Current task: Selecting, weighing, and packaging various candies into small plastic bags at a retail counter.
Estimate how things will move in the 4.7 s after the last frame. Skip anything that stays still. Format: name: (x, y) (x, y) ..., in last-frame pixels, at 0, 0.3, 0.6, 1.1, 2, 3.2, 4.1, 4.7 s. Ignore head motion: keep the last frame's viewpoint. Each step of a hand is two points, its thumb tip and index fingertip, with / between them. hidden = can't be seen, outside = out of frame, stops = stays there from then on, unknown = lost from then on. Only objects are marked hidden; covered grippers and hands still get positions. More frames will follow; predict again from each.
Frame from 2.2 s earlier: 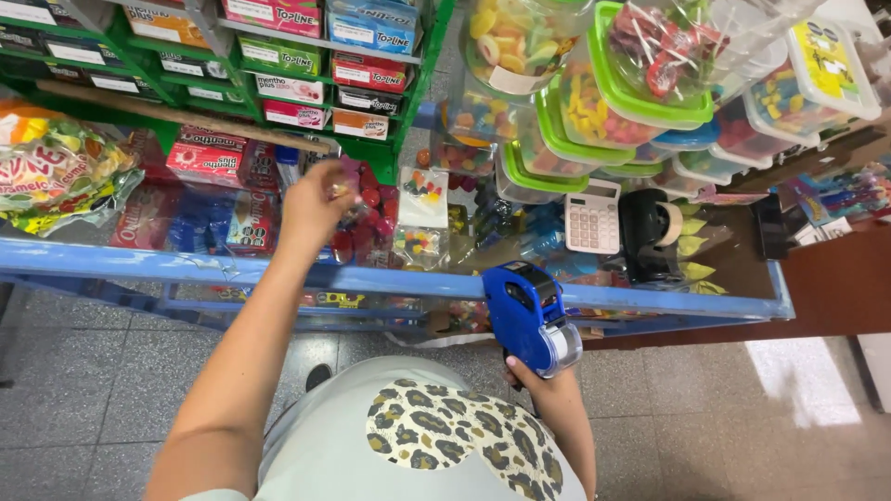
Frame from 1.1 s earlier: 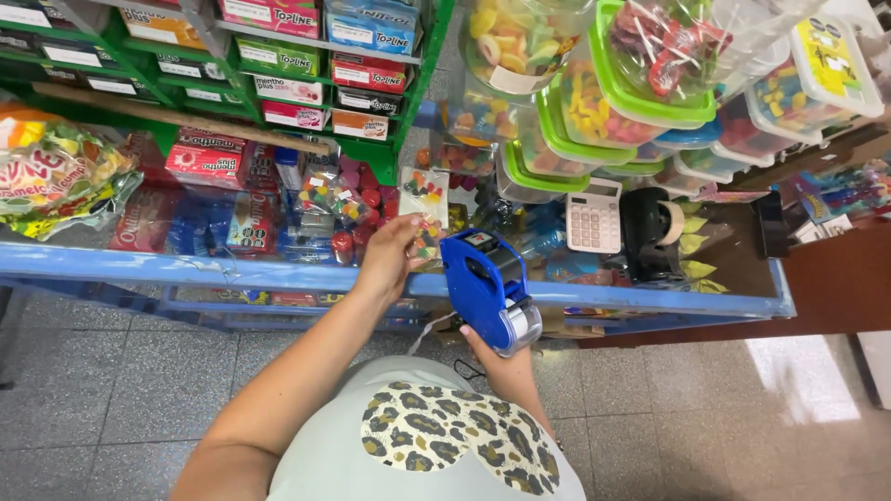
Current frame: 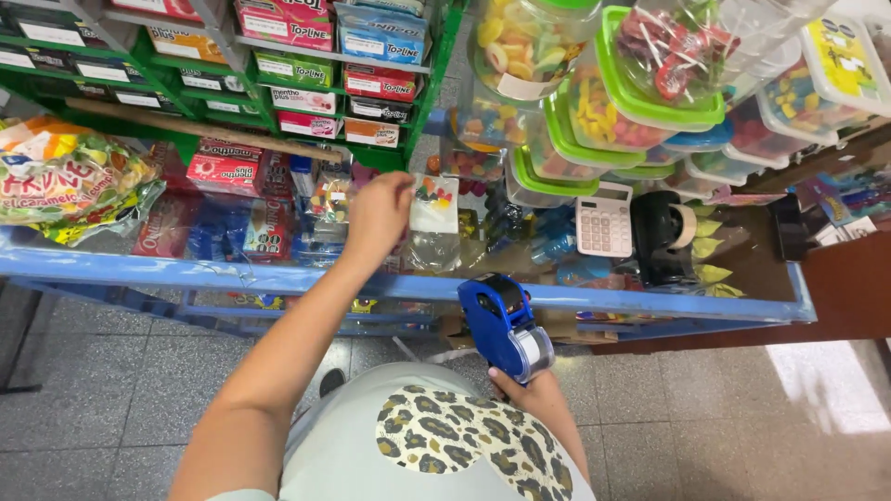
blue price label gun: (504, 327) (498, 327) (500, 324) (473, 288) (473, 225) (356, 256) (295, 225) (295, 225)
small bag of gummies: (331, 202) (331, 202) (331, 202) (331, 202) (331, 202) hidden (345, 190) (411, 280)
small bag of gummies: (433, 193) (433, 193) (433, 210) (419, 243) (384, 262) (257, 213) (252, 318) (358, 330)
left hand: (409, 191)/(413, 178) (431, 201)/(415, 200) (421, 195)/(411, 185) (413, 230)/(410, 207) (397, 273)/(392, 238) (269, 225)/(259, 194) (254, 336)/(267, 302) (357, 347)/(372, 318)
right hand: (490, 376)/(497, 379) (485, 380)/(502, 362) (482, 372)/(501, 347) (450, 335)/(489, 308) (486, 268)/(507, 244) (356, 312)/(380, 284) (357, 212)/(369, 191) (392, 291)/(401, 277)

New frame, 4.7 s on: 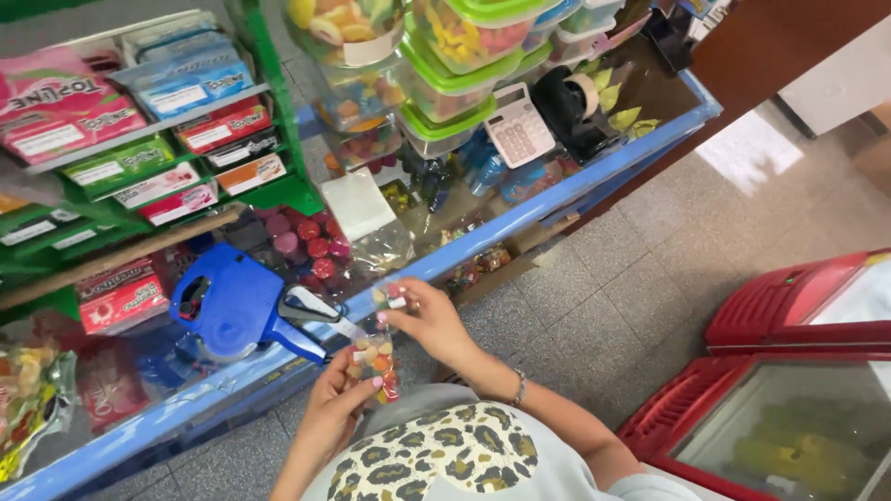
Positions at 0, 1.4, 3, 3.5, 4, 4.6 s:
small bag of gummies: (393, 299) (513, 260) hidden hidden hidden hidden
left hand: (381, 380)/(377, 346) (520, 350)/(503, 347) (542, 297)/(537, 285) (377, 270)/(332, 264) (328, 340)/(285, 309) (368, 277)/(325, 238)
right hand: (380, 315)/(379, 296) (493, 261)/(497, 260) unknown

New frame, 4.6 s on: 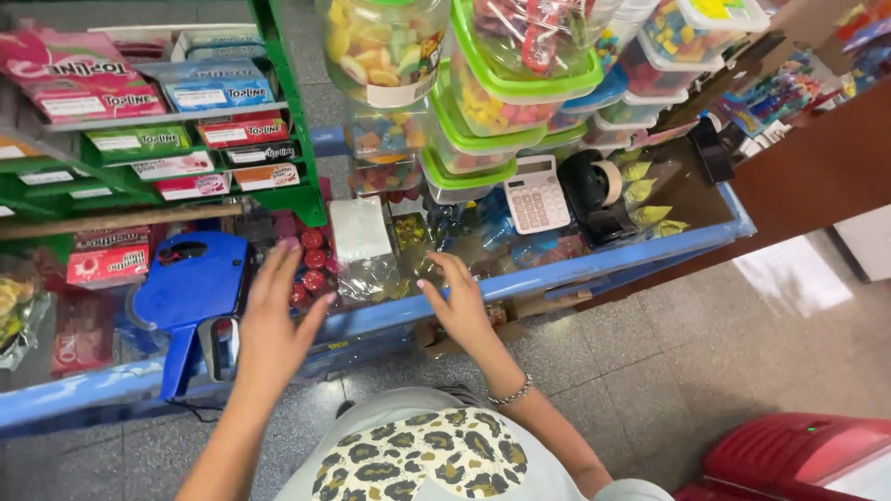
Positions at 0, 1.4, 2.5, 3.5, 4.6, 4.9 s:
round candy jar with plain green lid: (384, 45) (390, 59) (293, 401) (352, 350) hidden hidden
Gomis candy jar with labelled green lid: (386, 132) hidden (374, 98) (408, 273) (263, 365) (277, 361)
small clear jar of gumdrops: (384, 175) (384, 175) (384, 175) (384, 175) (378, 165) (385, 200)
orange jar lid: hidden hidden hidden (388, 148) (364, 138) (374, 182)
left hand: (331, 297)/(301, 247) (458, 131)/(323, 40) (346, 419)/(189, 408) (392, 380)/(307, 313) (338, 413)/(243, 376) (343, 410)/(254, 365)
right hand: (423, 284)/(428, 257) (416, 292)/(414, 265) (345, 128)/(400, 31) (456, 303)/(427, 159) (348, 174)/(359, 108) (362, 211)/(371, 145)

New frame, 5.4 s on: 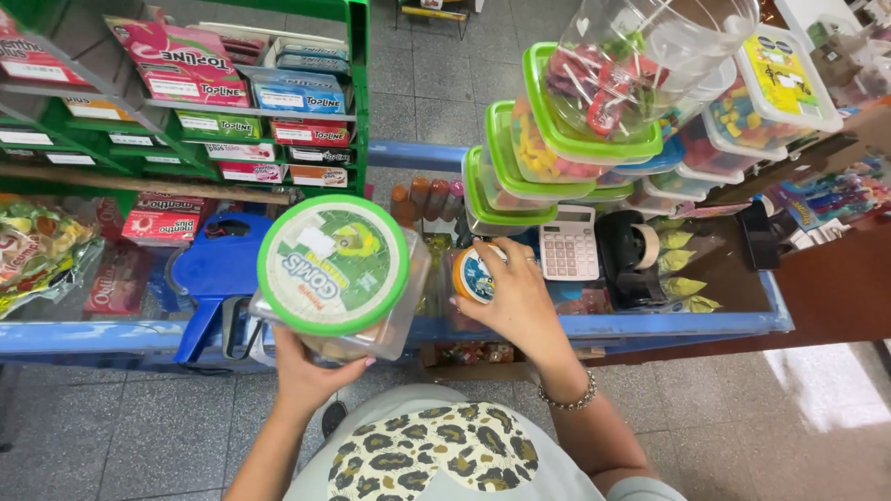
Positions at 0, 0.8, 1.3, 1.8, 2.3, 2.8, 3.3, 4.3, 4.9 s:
round candy jar with plain green lid: (338, 345) (412, 205) (408, 185) stops
Gomis candy jar with labelled green lid: (341, 278) (430, 143) (417, 122) (425, 125) stops
small clear jar of gumdrops: (473, 289) (491, 294) (491, 294) (497, 278) (506, 276) (381, 283) (319, 281) (332, 287) (325, 283)
orange jar lid: (477, 274) (495, 283) (495, 283) (506, 269) (515, 265) (393, 263) (321, 267) (333, 257) (306, 204)
stack of clear plastic bags with white card: (391, 257) (391, 257) (391, 257) (380, 279) (421, 275) stops
left hand: (368, 362)/(299, 294) (439, 232)/(375, 171) (433, 209)/(373, 146) (383, 320)/(345, 270) (429, 313)/(404, 276) (270, 323)/(210, 288) (254, 329)/(202, 292) (349, 281)/(352, 225) (321, 192)/(331, 199)
right hand: (456, 300)/(475, 242) (435, 176)/(434, 116) (436, 145)/(423, 95) (465, 310)/(533, 257) (479, 303)/(531, 258) (371, 324)/(408, 257) (291, 324)/(364, 261) (295, 322)/(371, 268) (303, 329)/(369, 272)

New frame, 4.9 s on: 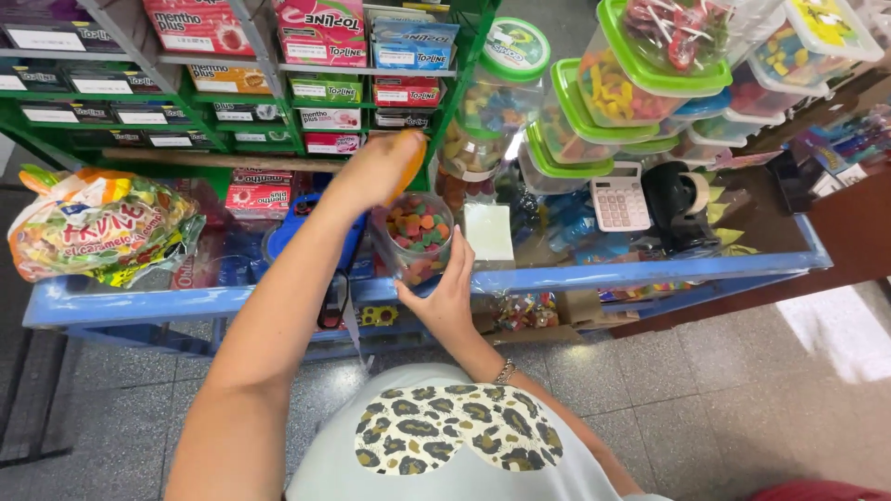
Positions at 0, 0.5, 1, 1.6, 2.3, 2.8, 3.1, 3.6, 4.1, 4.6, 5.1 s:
small clear jar of gumdrops: (416, 239) (468, 235) (458, 228) (407, 228) (410, 220) stops
orange jar lid: (408, 160) (381, 233) (399, 260) hidden hidden hidden hidden hidden hidden hidden hidden
left hand: (429, 144)/(420, 159) (363, 225)/(360, 215) (401, 281)/(366, 245) (385, 284)/(376, 258) (403, 314)/(405, 296) (490, 290)/(492, 279) (512, 283)/(510, 281) (527, 280)/(524, 275) (517, 252)/(506, 223) (522, 271)/(507, 242) (511, 266)/(510, 263)
right hand: (397, 285)/(456, 225) (440, 277)/(515, 225) (432, 267)/(511, 214) (380, 276)/(447, 222) (480, 298)/(486, 287) (516, 288)/(519, 267) (546, 275)/(547, 255) (533, 264)/(523, 247) (526, 272)/(524, 268) (531, 261)/(519, 247) (508, 250)/(501, 239)

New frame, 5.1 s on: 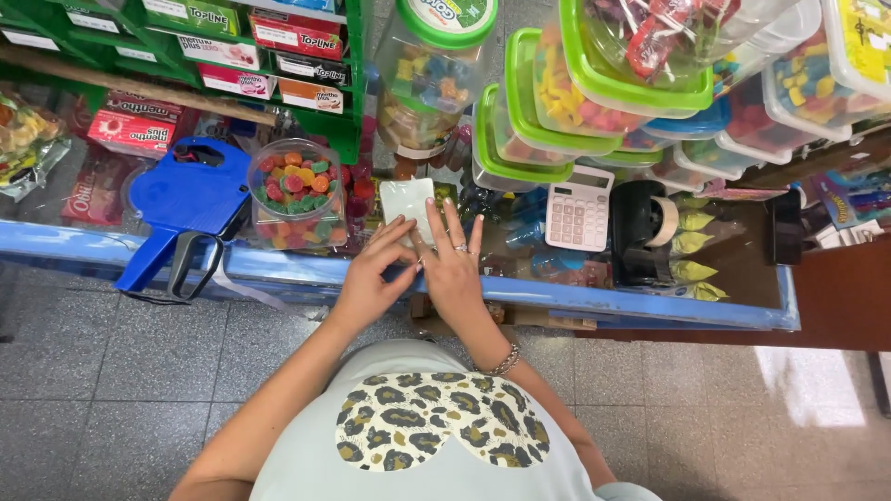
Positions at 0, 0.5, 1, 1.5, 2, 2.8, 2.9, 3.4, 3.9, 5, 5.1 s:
stack of clear plastic bags with white card: (408, 213) (419, 232) (411, 220) stops
single clear plastic bag: hidden hidden (434, 255) (496, 259) (511, 232) (502, 229) stops
left hand: (418, 268)/(417, 264) (423, 267)/(419, 251) (410, 244)/(418, 217) (406, 236)/(411, 209) (402, 234)/(409, 212) (389, 236)/(409, 208) (389, 237)/(409, 208) (398, 237)/(411, 206) stops
right hand: (418, 249)/(413, 235) (432, 278)/(433, 274) (424, 263)/(418, 252) (502, 287)/(502, 285) (505, 256)/(501, 242) (409, 266)/(408, 244) (417, 256)/(412, 241) (418, 247)/(417, 241) (423, 275)/(423, 271) (487, 263)/(490, 246) (460, 290)/(458, 278)

